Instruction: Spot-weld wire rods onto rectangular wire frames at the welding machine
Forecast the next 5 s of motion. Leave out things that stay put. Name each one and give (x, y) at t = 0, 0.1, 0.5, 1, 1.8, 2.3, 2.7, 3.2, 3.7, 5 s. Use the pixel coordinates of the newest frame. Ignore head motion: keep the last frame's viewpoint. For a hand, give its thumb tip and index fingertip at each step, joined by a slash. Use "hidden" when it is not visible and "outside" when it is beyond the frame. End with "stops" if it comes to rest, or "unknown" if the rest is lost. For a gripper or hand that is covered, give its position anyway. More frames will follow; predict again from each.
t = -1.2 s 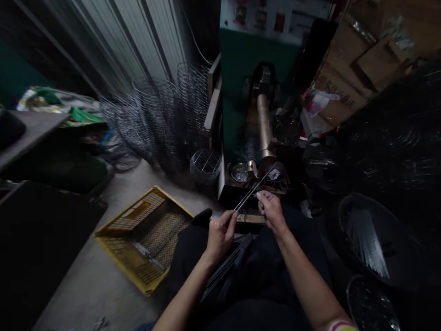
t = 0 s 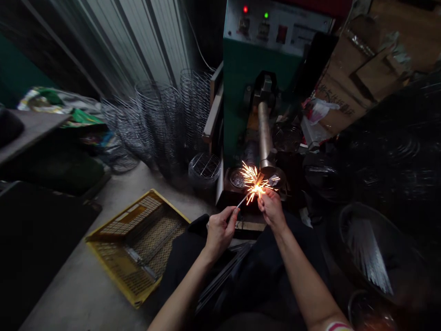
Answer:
rectangular wire frame with crossbar: (253, 192) (253, 192) (254, 191) (256, 188) (126, 255) hidden hidden hidden hidden hidden
rectangular wire frame: hidden hidden hidden hidden hidden hidden hidden hidden (224, 271) (256, 214)
left hand: (237, 210)/(239, 212) (238, 210)/(240, 213) (240, 207)/(242, 208) (244, 200)/(246, 202) (72, 276)/(89, 269) (169, 274)/(165, 285) (178, 302)/(181, 299) (199, 287)/(195, 296) (208, 261)/(196, 270) (248, 207)/(237, 211)
right hand: (257, 189)/(258, 195) (257, 189)/(257, 194) (261, 187)/(262, 193) (265, 181)/(264, 188) (237, 259)/(241, 264) (260, 244)/(261, 247) (339, 228)/(339, 227) (356, 255)/(359, 259) (359, 255)/(363, 259) (358, 256)/(356, 257)

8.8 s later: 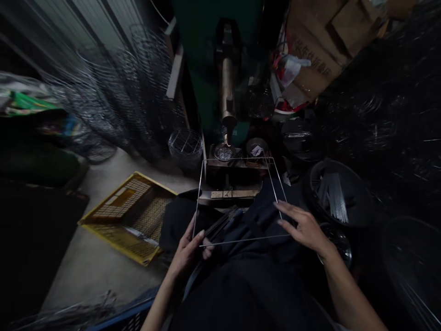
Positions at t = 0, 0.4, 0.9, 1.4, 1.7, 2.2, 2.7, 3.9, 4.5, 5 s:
rectangular wire frame: (240, 199) (240, 199) (245, 196) (242, 198) (240, 198) (243, 196) (236, 198) (238, 200) (236, 198) (230, 174)
straight wire rod: (272, 186) (273, 191) (256, 189) (242, 194) (248, 188) (246, 188) (258, 185) (239, 196) (238, 195) (234, 174)
left hand: (206, 232)/(196, 215) (205, 233)/(194, 217) (209, 232)/(198, 215) (208, 232)/(199, 215) (208, 233)/(199, 215) (209, 232)/(202, 216) (203, 236)/(195, 217) (202, 248)/(188, 225) (200, 245)/(187, 222) (201, 220)/(188, 201)
right hand: (281, 221)/(274, 204) (279, 224)/(272, 208) (262, 226)/(255, 210) (258, 230)/(250, 214) (259, 225)/(251, 209) (259, 222)/(251, 207) (262, 216)/(257, 201) (251, 250)/(240, 231) (250, 247)/(240, 229) (242, 222)/(238, 203)

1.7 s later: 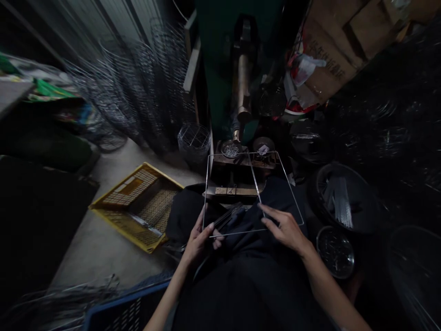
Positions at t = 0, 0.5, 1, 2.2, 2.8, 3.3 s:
rectangular wire frame: (248, 193) (250, 191) (244, 193) (247, 194) (245, 192) (240, 168)
straight wire rod: (256, 184) (255, 184) (267, 181) (248, 190) (247, 189) (243, 169)
left hand: (215, 224)/(206, 207) (216, 224)/(209, 209) (210, 226)/(202, 208) (210, 236)/(197, 214) (209, 233)/(195, 212) (209, 211)/(197, 192)
right hand: (265, 220)/(258, 205) (266, 217)/(258, 203) (268, 212)/(265, 198) (257, 243)/(248, 224) (256, 241)/(248, 222) (249, 216)/(246, 197)

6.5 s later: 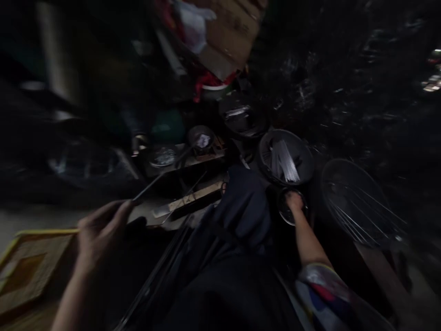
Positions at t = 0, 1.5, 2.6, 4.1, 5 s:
rectangular wire frame: (155, 207) (134, 168) (120, 167) (127, 157) (57, 236)
left hand: (137, 203)/(137, 205) (108, 203)/(120, 203) (102, 202)/(113, 202) (89, 182)/(106, 189) (65, 244)/(80, 241)
right hand: (288, 196)/(289, 196) (140, 165)/(152, 171) (127, 161)/(142, 167) (134, 153)/(149, 159) (162, 241)/(170, 242)

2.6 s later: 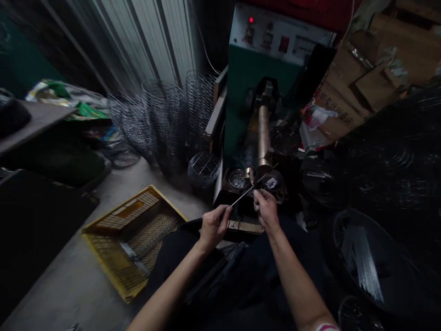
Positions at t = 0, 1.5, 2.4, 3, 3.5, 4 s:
rectangular wire frame: (248, 191) (255, 187) (200, 216) (123, 235) hidden hidden
left hand: (230, 210)/(232, 211) (234, 194)/(233, 200) (202, 224)/(204, 226) (50, 270)/(70, 266) (134, 283)/(134, 291) (184, 281)/(177, 290)
right hand: (254, 190)/(256, 196) (260, 187)/(261, 192) (231, 262)/(233, 267) (228, 273)/(231, 277) (240, 256)/(241, 257) (299, 235)/(298, 234)

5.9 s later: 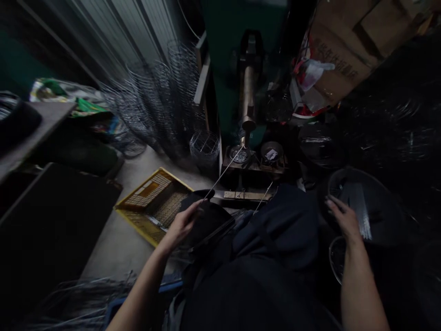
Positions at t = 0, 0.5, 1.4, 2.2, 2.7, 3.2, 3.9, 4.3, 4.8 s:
rectangular wire frame: (238, 187) (242, 191) (248, 198) (248, 200) (251, 202) (248, 202) (249, 200) (250, 199) (249, 196)
straight wire rod: hidden hidden (340, 178) (267, 197) (254, 197) (249, 198) (249, 198) (251, 196) (250, 193)
right hand: (328, 202)/(328, 196) (322, 203)/(327, 192) (333, 222)/(343, 198) (274, 246)/(267, 218) (256, 242)/(251, 217) (252, 243)/(248, 216) (254, 252)/(247, 222) (257, 251)/(249, 221) (255, 248)/(249, 218)

